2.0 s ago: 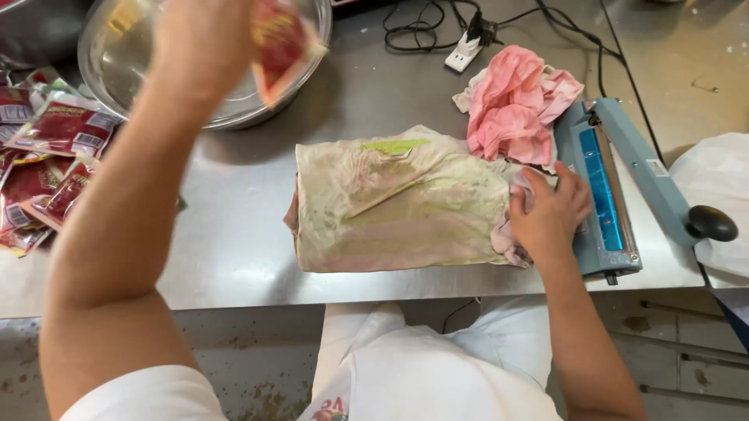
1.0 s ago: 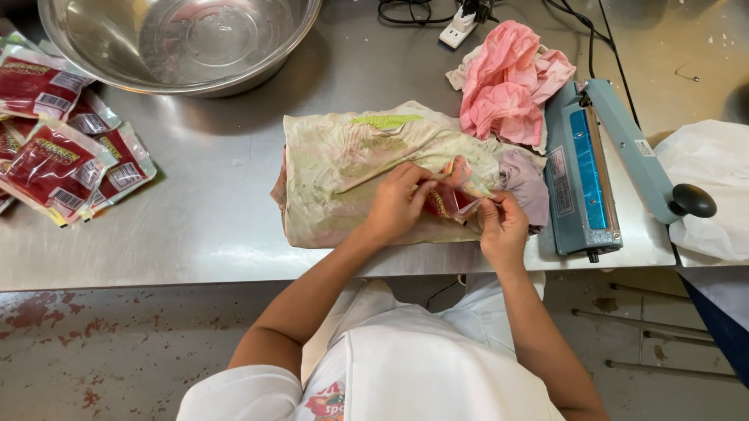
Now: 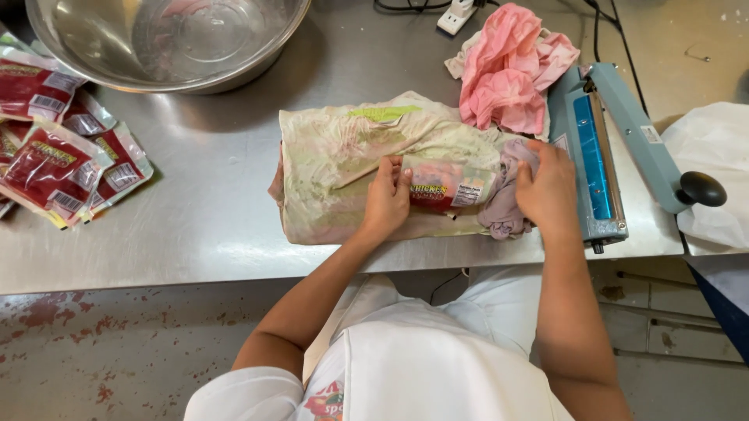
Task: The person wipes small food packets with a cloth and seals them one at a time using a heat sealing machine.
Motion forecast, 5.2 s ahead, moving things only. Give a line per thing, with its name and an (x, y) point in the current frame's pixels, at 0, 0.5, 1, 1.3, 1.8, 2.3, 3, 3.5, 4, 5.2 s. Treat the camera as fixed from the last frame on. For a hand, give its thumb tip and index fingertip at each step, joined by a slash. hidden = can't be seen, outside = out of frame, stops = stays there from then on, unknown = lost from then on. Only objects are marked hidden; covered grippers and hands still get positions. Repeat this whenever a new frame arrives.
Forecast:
red chicken food packet: (447, 188) (441, 185) (425, 188) (415, 189) (430, 189) (434, 191) (440, 193) (455, 179) (576, 202) (564, 154)
lilac wiping cloth: (510, 191) (518, 179) (432, 216) (446, 214) (481, 182) (427, 207) (515, 153) (488, 143) stops
blue heat sealer lever with black knob: (644, 137) (644, 137) (644, 137) (644, 137) (644, 137) (644, 137) (644, 137) (644, 137) (644, 137) (617, 133)
left hand: (407, 171)/(409, 165) (411, 159)/(410, 164) (408, 176)/(404, 179) (410, 175)/(409, 175) (407, 172)/(407, 173) (402, 178)/(399, 190) (403, 176)/(404, 179) (401, 161)/(409, 155) (556, 205)/(543, 193) (553, 160)/(532, 146)
right hand: (521, 163)/(529, 145) (516, 189)/(540, 130) (420, 199)/(416, 166) (458, 198)/(454, 173) (471, 218)/(472, 148) (421, 201)/(411, 173) (495, 182)/(522, 103) (482, 173)/(488, 181) (637, 201)/(638, 224) (647, 204)/(650, 187)

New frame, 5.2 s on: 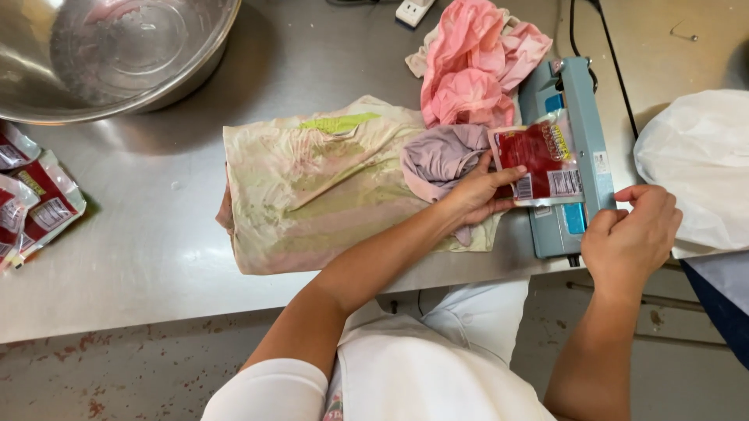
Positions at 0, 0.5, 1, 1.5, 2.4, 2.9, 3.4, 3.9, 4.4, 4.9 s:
red chicken food packet: (537, 161) (537, 162) (542, 161) (537, 162) (545, 158) (379, 216) (367, 216) (376, 188) (379, 211) (368, 219)
lilac wiping cloth: (442, 161) (442, 161) (442, 161) (442, 161) (442, 161) (454, 180) (374, 211) (376, 225) (412, 182) (393, 188)
blue heat sealer lever with black knob: (591, 143) (591, 143) (602, 138) (592, 142) (609, 136) (617, 146) stops
left hand: (524, 171)/(505, 150) (521, 171)/(509, 153) (523, 170)/(509, 152) (517, 156)/(514, 150) (536, 168)/(521, 143) (355, 220)/(331, 194) (332, 227)/(325, 227) stops
right hand: (624, 222)/(627, 203) (624, 224)/(625, 206) (654, 201)/(650, 184) (628, 218)/(614, 214) (674, 173)/(664, 177) (431, 188)/(446, 142) (358, 229)/(352, 196) (334, 258)/(333, 229) (414, 195)/(410, 170) (359, 185)/(358, 164)

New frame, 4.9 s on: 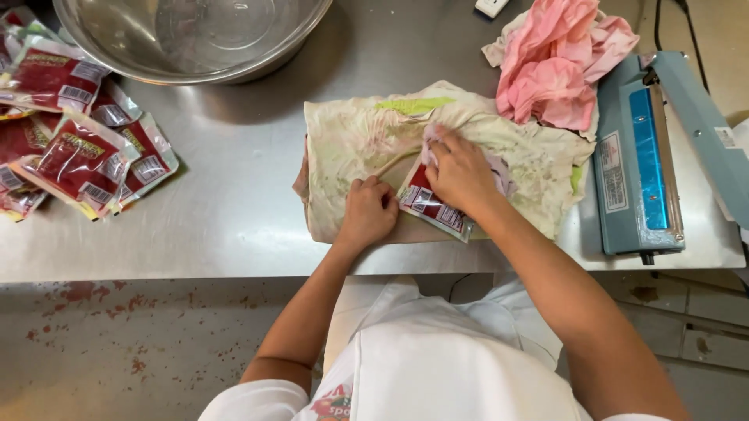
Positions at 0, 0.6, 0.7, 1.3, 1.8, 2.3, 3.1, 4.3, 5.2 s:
red chicken food packet: (433, 199) (437, 181) (444, 180) (442, 174) (448, 178) (445, 179) (443, 183) (445, 184) (432, 186)
lilac wiping cloth: (470, 166) (516, 191) (500, 221) (526, 225) (515, 237) (529, 232) (526, 226) (528, 208) (473, 159)
left hand: (395, 202)/(389, 203) (390, 177)/(385, 179) (388, 179)/(383, 181) (443, 217)/(444, 212) (462, 215)/(455, 218) (458, 217)/(452, 219) (449, 241)/(451, 242) (449, 240)/(448, 242) (393, 190)/(386, 196)
right hand: (429, 165)/(429, 145) (482, 201)/(484, 178) (453, 240)/(449, 222) (492, 236)/(501, 215) (473, 257)/(472, 217) (482, 238)/(466, 220) (482, 220)/(470, 206) (506, 199)/(500, 175) (457, 169)/(457, 150)

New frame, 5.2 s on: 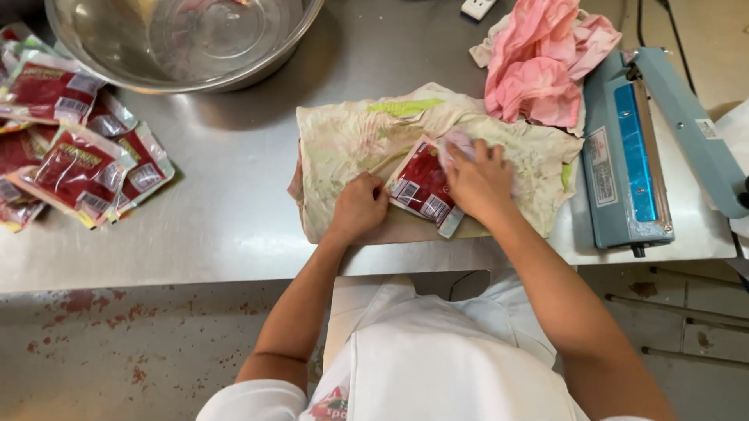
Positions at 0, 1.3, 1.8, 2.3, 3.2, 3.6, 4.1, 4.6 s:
red chicken food packet: hidden outside outside outside (450, 187) stops
lilac wiping cloth: (466, 158) (508, 181) (510, 168) (512, 173) (525, 180) (525, 180) (525, 180) (518, 197)
left hand: (388, 191)/(381, 197) outside outside outside (415, 181)/(438, 160) (418, 171)/(421, 171) (409, 172)/(413, 176) (403, 173)/(407, 168)
right hand: (450, 168)/(450, 150) (500, 185)/(502, 162) (503, 184)/(505, 160) (505, 178)/(507, 158) (483, 182)/(486, 182) (501, 180)/(500, 190) (505, 185)/(503, 196) (512, 190)/(517, 160)

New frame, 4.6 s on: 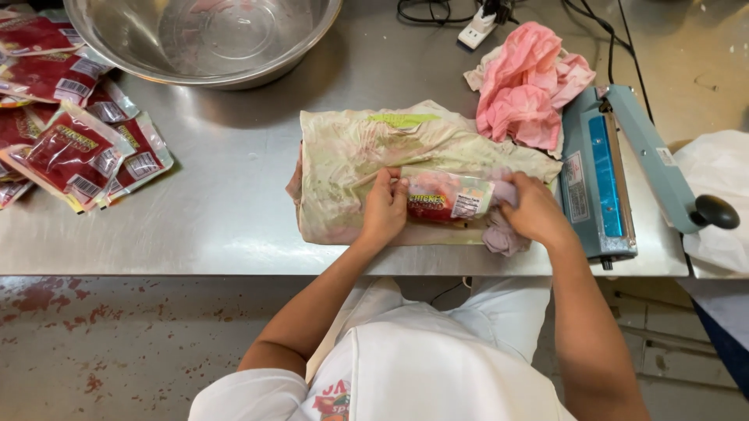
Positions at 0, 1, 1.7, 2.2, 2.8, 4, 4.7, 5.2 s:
red chicken food packet: (447, 196) (447, 214) (460, 197) (459, 195) (458, 194) (468, 221) (460, 206) (450, 193)
lilac wiping cloth: (506, 213) (411, 189) (528, 195) (525, 209) (551, 194) (442, 212) (493, 214) (533, 166)
left hand: (402, 182)/(405, 179) (418, 196)/(413, 187) (424, 181)/(425, 184) (421, 181)/(422, 184) (424, 180)/(423, 183) (423, 197)/(428, 201) (444, 191)/(445, 192) (417, 183)/(421, 185)
right hand: (501, 205)/(506, 179) (429, 207)/(438, 192) (541, 207)/(552, 185) (526, 184)/(527, 183) (601, 170)/(604, 158) (441, 214)/(454, 197) (512, 208)/(515, 192) (485, 182)/(495, 162)

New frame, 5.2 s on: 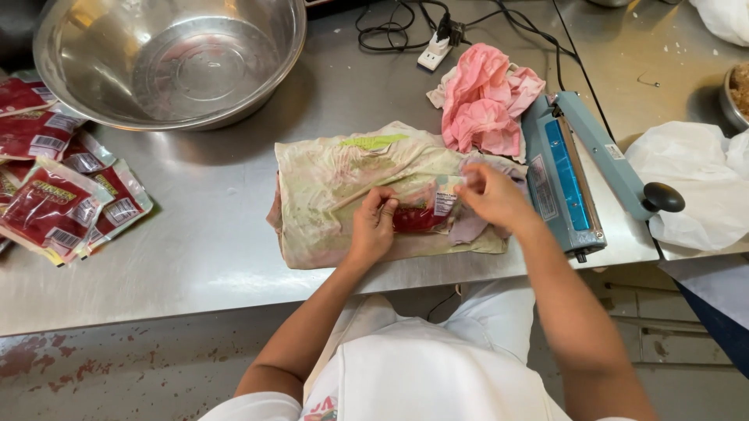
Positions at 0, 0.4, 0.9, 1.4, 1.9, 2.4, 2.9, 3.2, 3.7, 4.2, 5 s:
red chicken food packet: (424, 206) (423, 204) (413, 207) (519, 228) (556, 182) (551, 173) (543, 179) stops
blue heat sealer lever with black knob: (606, 153) (606, 153) (606, 153) (606, 153) (606, 153) (606, 153) (587, 158) stops
left hand: (391, 200)/(396, 201) (383, 188)/(386, 191) (378, 192)/(380, 194) (484, 227)/(484, 213) (551, 172)/(526, 168) (538, 176)/(523, 166) (533, 178)/(518, 169) (531, 180)/(509, 170) stops
right hand: (455, 192)/(463, 172) (462, 194)/(461, 206) (429, 196)/(430, 196) (563, 226)/(561, 231) (612, 175)/(607, 181) (689, 141)/(695, 125) (616, 214)/(617, 197) (614, 216)/(616, 201) (618, 215)/(610, 201) (619, 215)/(613, 203) (618, 216)/(610, 209)

